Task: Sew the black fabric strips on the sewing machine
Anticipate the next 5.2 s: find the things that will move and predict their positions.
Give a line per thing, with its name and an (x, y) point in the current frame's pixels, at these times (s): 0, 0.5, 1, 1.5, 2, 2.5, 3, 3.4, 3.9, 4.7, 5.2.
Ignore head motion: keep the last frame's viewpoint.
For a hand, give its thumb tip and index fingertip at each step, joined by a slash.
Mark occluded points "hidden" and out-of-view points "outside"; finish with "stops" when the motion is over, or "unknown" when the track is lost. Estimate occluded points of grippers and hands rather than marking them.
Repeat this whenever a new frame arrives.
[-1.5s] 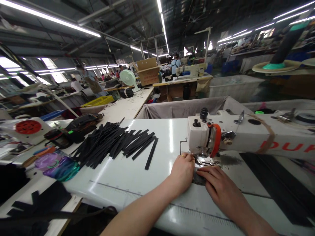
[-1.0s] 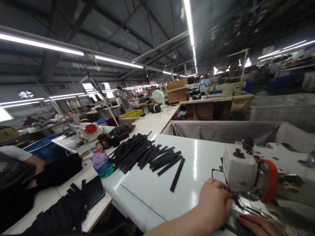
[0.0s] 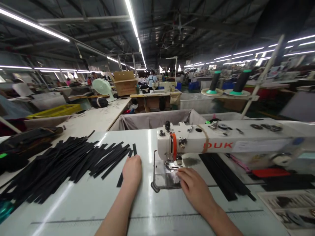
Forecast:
black fabric strip: (134, 156) (123, 161) stops
black fabric strip: hidden (204, 184) (173, 203) (170, 187) (170, 184) (170, 182) (169, 184) (167, 174) (167, 171) stops
left hand: (139, 160)/(141, 164) (168, 169)/(170, 173) (169, 174)/(169, 171) (163, 171)/(161, 163) (166, 174)/(167, 176) (167, 173)/(168, 173) (166, 170)/(168, 174) (166, 171)/(169, 172) (167, 170)/(169, 173) (166, 170)/(168, 172) (168, 171)/(168, 170)
right hand: (187, 178)/(179, 175) (206, 188)/(200, 185) (176, 193)/(163, 191) (175, 190)/(164, 185) (177, 185)/(166, 180) (180, 186)/(166, 178) (179, 184)/(166, 178) (177, 183)/(169, 186) (176, 181)/(167, 176) stops

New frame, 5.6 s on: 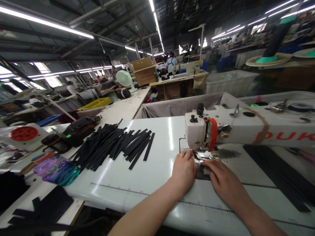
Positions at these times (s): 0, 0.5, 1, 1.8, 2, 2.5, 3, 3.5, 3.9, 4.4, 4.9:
black fabric strip: (194, 157) (193, 152) (185, 140) (213, 205) (217, 201) (200, 185) (199, 183) (202, 184) (199, 182) (200, 180) (197, 166)
left hand: (195, 162)/(196, 161) (196, 163)/(196, 160) (187, 149)/(188, 149) (205, 181)/(196, 170) (198, 169)/(190, 162) (196, 167)/(197, 162) (195, 168)/(196, 165) (194, 166)/(198, 164) (194, 164)/(197, 164) stops
right hand: (212, 170)/(201, 164) (209, 170)/(203, 171) (209, 171)/(204, 174) (205, 171)/(198, 170) (204, 172)/(200, 171) (200, 177)/(196, 175) (200, 178)/(196, 173) (204, 177)/(196, 174) (204, 175)/(196, 173) (206, 172)/(197, 170) (208, 175)/(201, 178)

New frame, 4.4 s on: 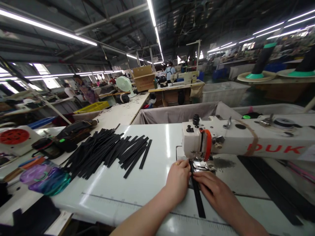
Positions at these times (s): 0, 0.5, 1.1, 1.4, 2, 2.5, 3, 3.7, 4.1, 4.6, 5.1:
black fabric strip: (196, 190) (193, 175) (191, 168) (192, 166) (192, 166) (192, 168) (185, 161) (146, 154) stops
black fabric strip: hidden hidden hidden hidden hidden hidden (278, 191) (195, 206) (196, 187) (196, 185) (194, 182)
left hand: (190, 171)/(194, 171) (191, 173)/(193, 171) (192, 172)/(193, 177) (191, 170)/(194, 175) (192, 170)/(193, 175) (193, 172)/(193, 179) (196, 170)/(190, 161) (190, 170)/(189, 167) (190, 174)/(192, 173) stops
right hand: (202, 182)/(193, 180) (204, 185)/(197, 188) (205, 181)/(193, 175) (205, 181)/(193, 173) (206, 182)/(192, 173) (207, 184)/(192, 175) (262, 179)/(254, 182) (199, 194)/(185, 187) (202, 183)/(191, 174) (203, 184)/(191, 176) (204, 185)/(194, 183)

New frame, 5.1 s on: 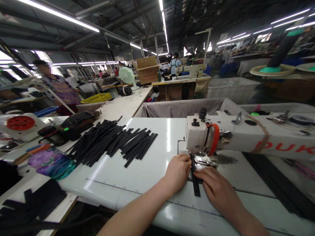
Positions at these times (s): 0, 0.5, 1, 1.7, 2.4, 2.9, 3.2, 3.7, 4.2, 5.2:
black fabric strip: (194, 176) (193, 167) (192, 164) (192, 162) (185, 142) (166, 164) (154, 160) (148, 147) stops
black fabric strip: hidden hidden hidden hidden hidden hidden hidden (197, 196) (198, 191) (199, 187)
left hand: (191, 166)/(193, 168) (194, 168)/(193, 169) (192, 165)/(194, 168) (192, 165)/(193, 167) (187, 155)/(190, 157) (181, 165)/(183, 163) (171, 148)/(170, 153) (189, 165)/(190, 168) (191, 164)/(193, 169) (192, 162)/(192, 168)
right hand: (205, 179)/(194, 176) (205, 178)/(196, 177) (205, 176)/(193, 169) (205, 176)/(193, 169) (205, 176)/(193, 170) (205, 176)/(194, 170) (203, 175)/(194, 169) (204, 183)/(190, 175) (203, 181)/(191, 170) (203, 176)/(189, 166)

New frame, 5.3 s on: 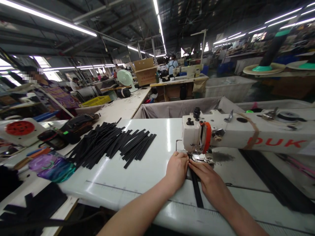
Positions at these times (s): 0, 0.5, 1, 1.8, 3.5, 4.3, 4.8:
black fabric strip: (147, 147) (147, 147) (147, 147) (147, 147) (147, 146) (169, 143) (171, 150)
black fabric strip: (195, 184) (192, 168) (191, 163) (189, 157) (157, 146) stops
left hand: (189, 160)/(190, 166) (188, 162)/(191, 166) (189, 162)/(192, 168) (191, 164)/(190, 167) (148, 144)/(150, 143) (162, 149)/(169, 136) (175, 149)/(177, 155)
right hand: (202, 173)/(187, 164) (203, 175)/(194, 178) (201, 170)/(191, 167) (201, 171)/(192, 166) (169, 165)/(164, 166) (175, 153)/(171, 150) unknown

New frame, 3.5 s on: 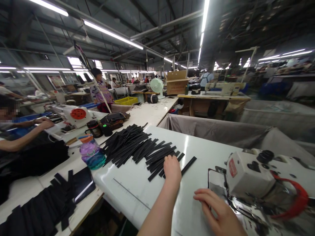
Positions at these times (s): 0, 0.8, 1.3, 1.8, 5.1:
black fabric strip: (174, 164) (211, 178) (219, 191) (217, 193) hidden
left hand: (175, 163)/(176, 162) (198, 179)/(209, 167) (224, 193)/(223, 199) (225, 193)/(226, 203) unknown
right hand: (204, 203)/(196, 201) (216, 193)/(207, 183) unknown

